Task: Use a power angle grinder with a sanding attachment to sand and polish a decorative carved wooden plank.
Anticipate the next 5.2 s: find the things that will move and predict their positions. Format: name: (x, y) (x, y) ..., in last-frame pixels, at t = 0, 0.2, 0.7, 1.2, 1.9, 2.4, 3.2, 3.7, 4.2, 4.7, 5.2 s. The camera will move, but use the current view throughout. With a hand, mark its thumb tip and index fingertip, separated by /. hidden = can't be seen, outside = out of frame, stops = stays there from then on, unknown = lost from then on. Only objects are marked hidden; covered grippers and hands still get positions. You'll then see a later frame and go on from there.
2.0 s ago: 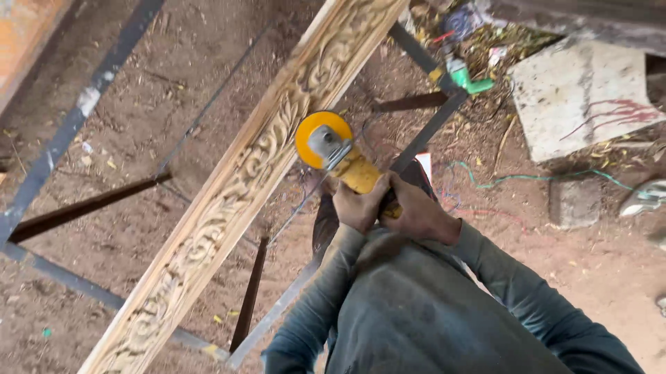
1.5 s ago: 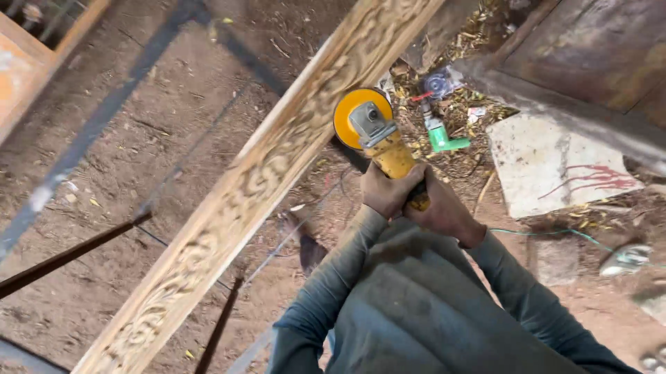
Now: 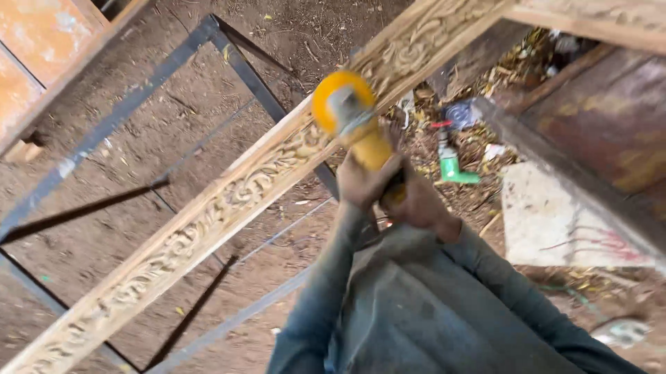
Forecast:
yellow angle grinder with sanding disc: (360, 133) (436, 42) (371, 96) (253, 202) outside outside (579, 12) (565, 17) (417, 136) (473, 100) outside
left hand: (397, 158)/(375, 143) (466, 78)/(438, 60) (407, 117)/(384, 108) (283, 205)/(279, 201) (559, 0)/(523, 3) (637, 34)/(587, 29) (610, 49)/(565, 44) (605, 48)/(562, 40) (459, 154)/(424, 148) (511, 126)/(486, 121) outside
right hand: (377, 196)/(389, 162) (430, 114)/(451, 86) (383, 158)/(397, 128) (294, 246)/(291, 199) (519, 51)/(538, 18) (579, 62)/(610, 33) (559, 80)/(585, 57) (552, 89)/(580, 59) (439, 195)/(447, 162) (481, 159)/(497, 135) (548, 36)/(582, 10)

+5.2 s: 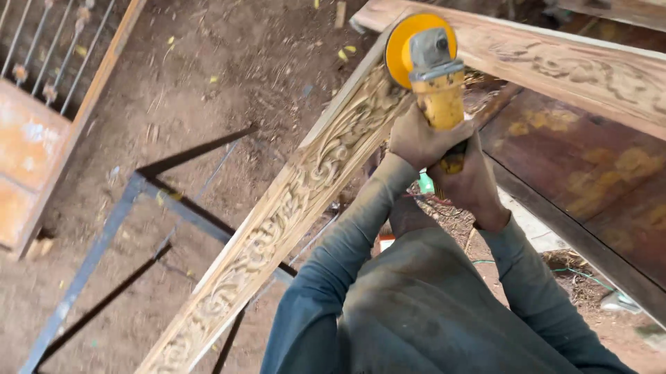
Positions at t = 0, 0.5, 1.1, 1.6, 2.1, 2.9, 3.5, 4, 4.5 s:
yellow angle grinder with sanding disc: (438, 87) (311, 200) (238, 355) (426, 285) (473, 325) (252, 316) (354, 236) (353, 213) (284, 272)
long wooden plank with one carved face: (245, 260) (245, 260) (245, 260) (238, 257) (210, 236) (231, 245) stops
left hand: (471, 125)/(448, 104) (351, 217)/(342, 210) (272, 350)/(260, 342) (223, 310)/(186, 312) (171, 296)/(156, 282) (290, 318)/(290, 304) (386, 264)/(371, 245) (387, 245)/(383, 235) (316, 281)/(313, 272)
right hand: (426, 163)/(455, 128) (346, 255)/(352, 223) outside/(273, 347) (400, 331)/(416, 303) (434, 356)/(448, 333) (292, 354)/(279, 338) (380, 289)/(387, 259) (381, 264)/(384, 239) (326, 315)/(323, 279)

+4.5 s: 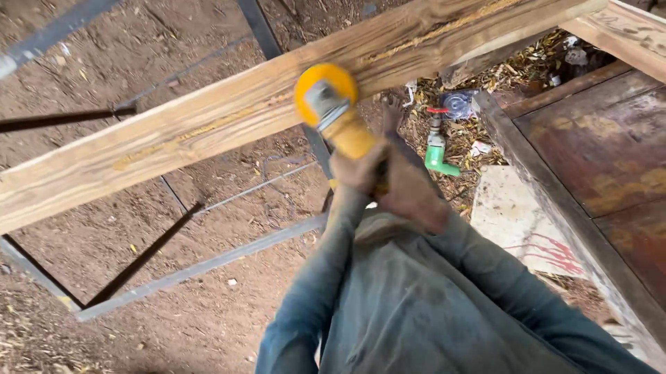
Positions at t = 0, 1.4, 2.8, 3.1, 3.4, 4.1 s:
yellow angle grinder with sanding disc: (342, 125) (396, 98) (532, 9) outside (447, 52) outside
left hand: (382, 143)/(372, 140) (429, 124)/(413, 119) (568, 46)/(546, 36) (644, 30)/(603, 33) (468, 83)/(452, 77) (601, 34)/(582, 27)
right hand: (368, 191)/(380, 152) (417, 152)/(410, 135) (546, 83)/(541, 61) (600, 68)/(595, 50) (472, 123)/(478, 82) (543, 75)/(568, 49)

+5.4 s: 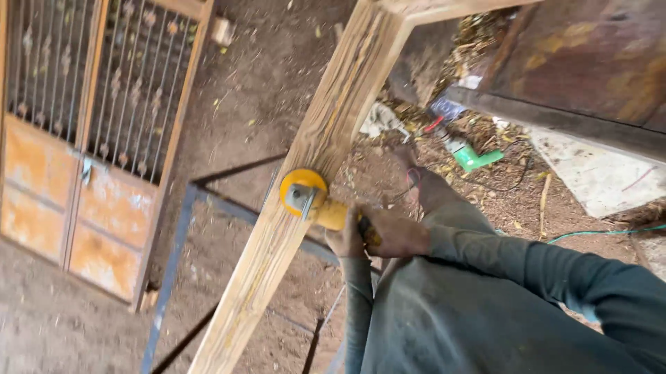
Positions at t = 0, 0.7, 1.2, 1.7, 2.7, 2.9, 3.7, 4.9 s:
yellow angle grinder with sanding disc: (323, 208) (379, 98) (310, 244) (387, 116) (298, 285) (306, 260) (348, 162) (370, 122)
left hand: (352, 206)/(350, 204) (417, 108)/(395, 106) (343, 241)/(341, 240) (426, 127)/(410, 123) (326, 277)/(321, 272) (331, 252)/(329, 249) (388, 166)/(375, 161) (408, 131)/(395, 133)
right hand: (365, 249)/(359, 212) (392, 151)/(409, 110) (351, 280)/(350, 246) (408, 170)/(416, 137) (344, 318)/(342, 288) (348, 296)/(346, 265) (387, 194)/(391, 164) (405, 172)/(410, 148)

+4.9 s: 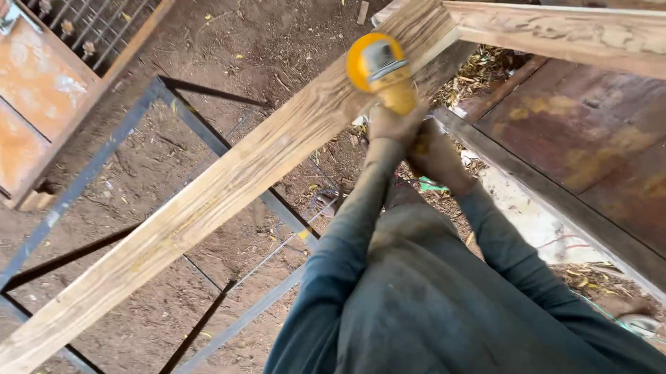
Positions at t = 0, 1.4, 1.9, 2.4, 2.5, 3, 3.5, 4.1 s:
yellow angle grinder with sanding disc: (391, 85) (345, 149) (281, 180) (214, 237) (232, 223) (333, 141) (332, 163) (165, 294)
left hand: (427, 105)/(408, 107) (376, 173)/(356, 162) (307, 199)/(291, 189) (242, 241)/(239, 237) (261, 230)/(257, 225) (362, 168)/(344, 158) (362, 195)/(346, 184) (192, 291)/(196, 286)
right hand: (402, 147)/(416, 127) (360, 207)/(367, 182) (310, 230)/(315, 199) (248, 279)/(250, 241) (261, 271)/(267, 239) (349, 201)/(359, 169) (344, 223)/(355, 194) (204, 326)/(200, 292)

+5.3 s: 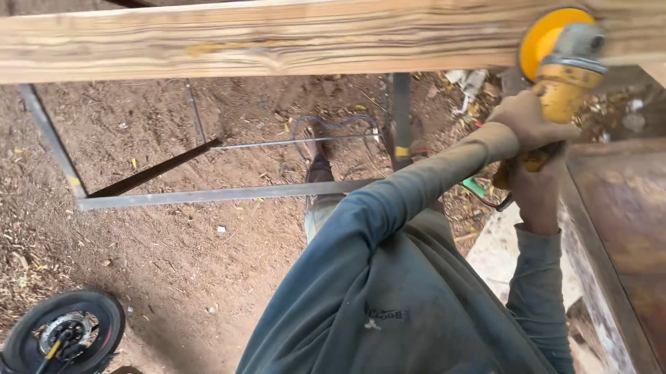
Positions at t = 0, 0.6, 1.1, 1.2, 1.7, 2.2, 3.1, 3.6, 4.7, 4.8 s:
yellow angle grinder with sanding disc: (562, 81) (184, 60) (370, 72) (392, 75) (178, 82) (248, 88) (164, 95) (290, 94) (231, 101) (251, 103)
left hand: (575, 133)/(536, 113) (224, 82)/(225, 83) (378, 117)/(370, 95) (401, 124)/(389, 105) (209, 106)/(209, 100) (264, 117)/(263, 107) (187, 114)/(195, 113) (295, 134)/(295, 117) (244, 132)/(245, 119) (261, 135)/(264, 117)
right hand: (508, 149)/(543, 130) (217, 131)/(233, 85) (351, 141)/(376, 122) (360, 138)/(389, 122) (210, 151)/(227, 118) (253, 158)/(277, 130) (203, 163)/(212, 133) (282, 159)/(315, 140) (237, 171)/(261, 145) (252, 170)/(278, 146)

